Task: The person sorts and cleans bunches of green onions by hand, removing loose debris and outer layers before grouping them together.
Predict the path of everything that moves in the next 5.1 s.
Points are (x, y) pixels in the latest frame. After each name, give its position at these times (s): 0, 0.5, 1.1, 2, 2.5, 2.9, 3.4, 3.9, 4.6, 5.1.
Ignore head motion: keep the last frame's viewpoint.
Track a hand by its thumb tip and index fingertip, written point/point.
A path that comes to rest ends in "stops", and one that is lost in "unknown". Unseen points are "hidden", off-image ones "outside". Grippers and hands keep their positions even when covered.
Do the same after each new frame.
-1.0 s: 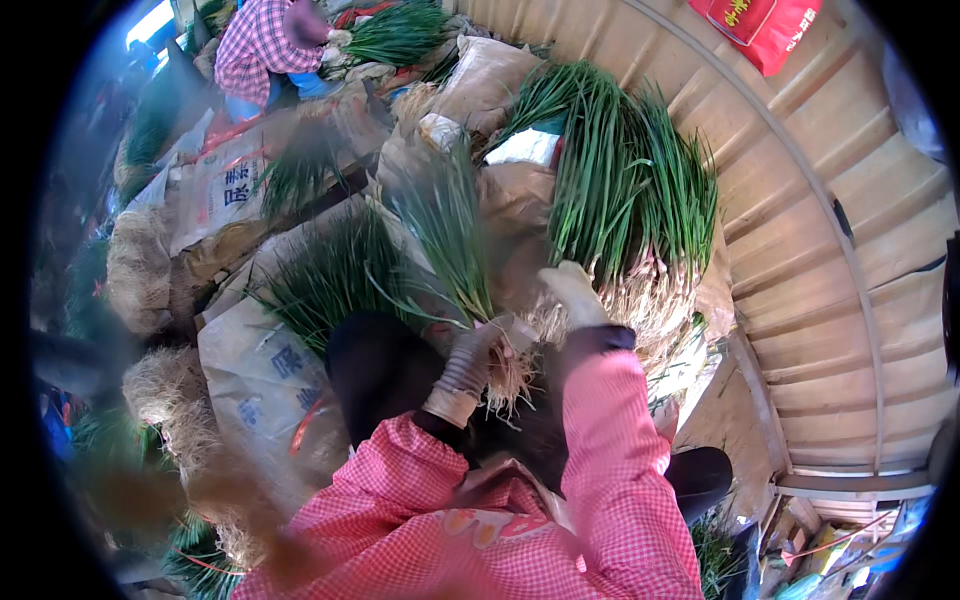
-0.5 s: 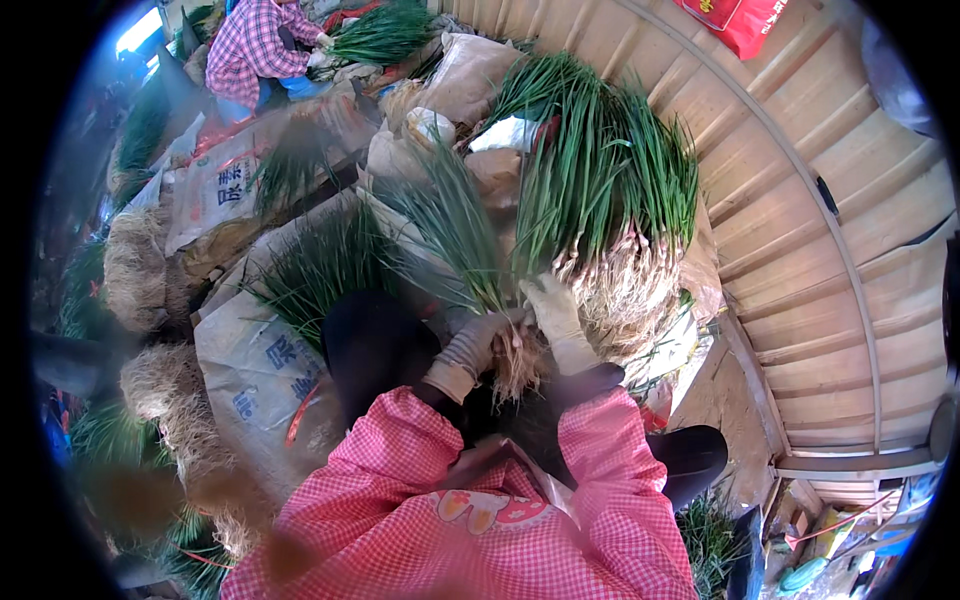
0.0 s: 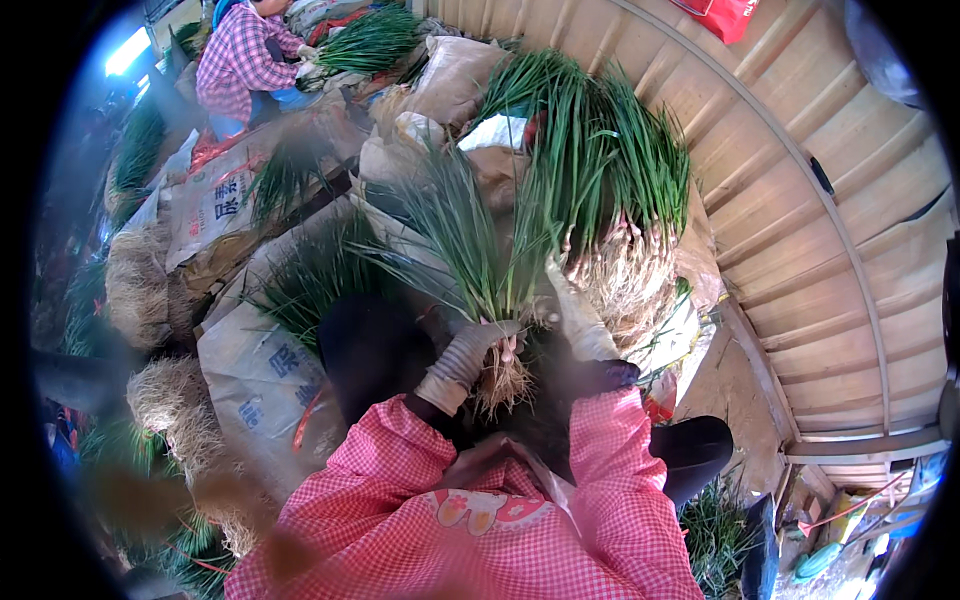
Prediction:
bunch of green onions: (483, 285) (482, 285) (480, 291) (451, 267) (474, 282) (471, 277) (476, 284) (483, 288) (464, 278) (452, 273)
left hand: (517, 325)/(514, 347) (516, 318)/(515, 342) (515, 325)/(512, 343) (492, 304)/(499, 308) (512, 305)/(517, 321) (513, 308)/(514, 324) (518, 317)/(519, 337) (511, 332)/(525, 331) (508, 320)/(511, 321) (496, 312)/(503, 323)
right hand: (550, 268)/(543, 278) (559, 280)/(553, 282) (580, 322)/(578, 313) (569, 306)/(570, 293) (564, 248)/(574, 243) (558, 254)/(570, 247) (523, 283)/(528, 282) (582, 307)/(572, 318) (534, 253)/(549, 256) (524, 263)/(526, 258)

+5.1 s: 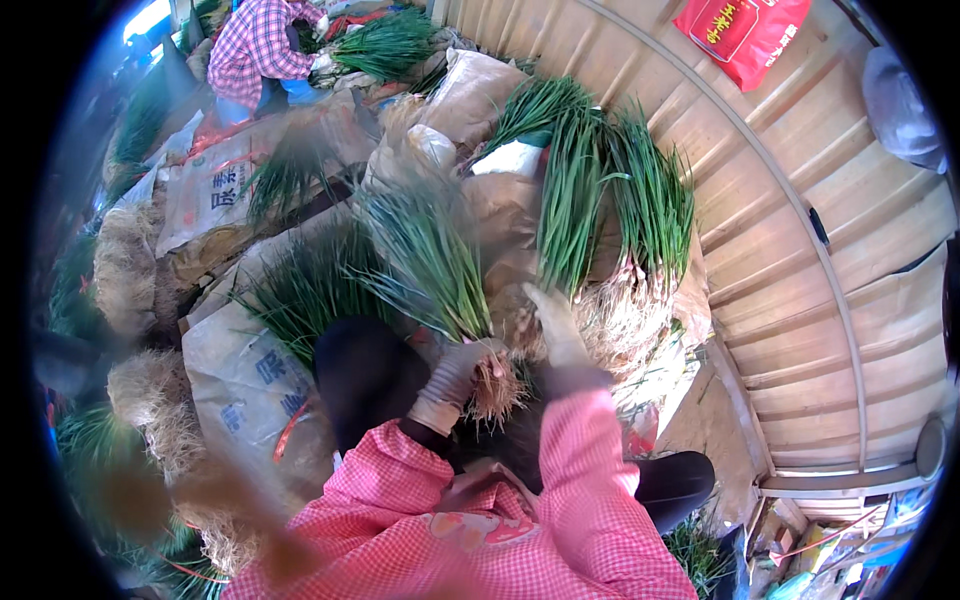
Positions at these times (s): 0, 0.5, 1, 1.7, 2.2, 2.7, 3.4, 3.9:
bunch of green onions: (458, 300) (493, 320) (510, 318) (506, 329) (515, 331) (524, 334) (455, 272) (328, 339)
left hand: (499, 343)/(504, 355) (512, 360)/(520, 372) (505, 369)/(511, 381) (522, 385)/(526, 388) (525, 372)/(542, 361) (533, 376)/(553, 369) (488, 283)/(505, 300) (364, 387)/(365, 386)
right hand: (528, 296)/(529, 290) (508, 343)/(520, 333) (540, 324)/(538, 328) (580, 334)/(575, 334) (587, 310)/(582, 311) (666, 330)/(659, 334) (576, 364)/(588, 312) (619, 330)/(607, 316)

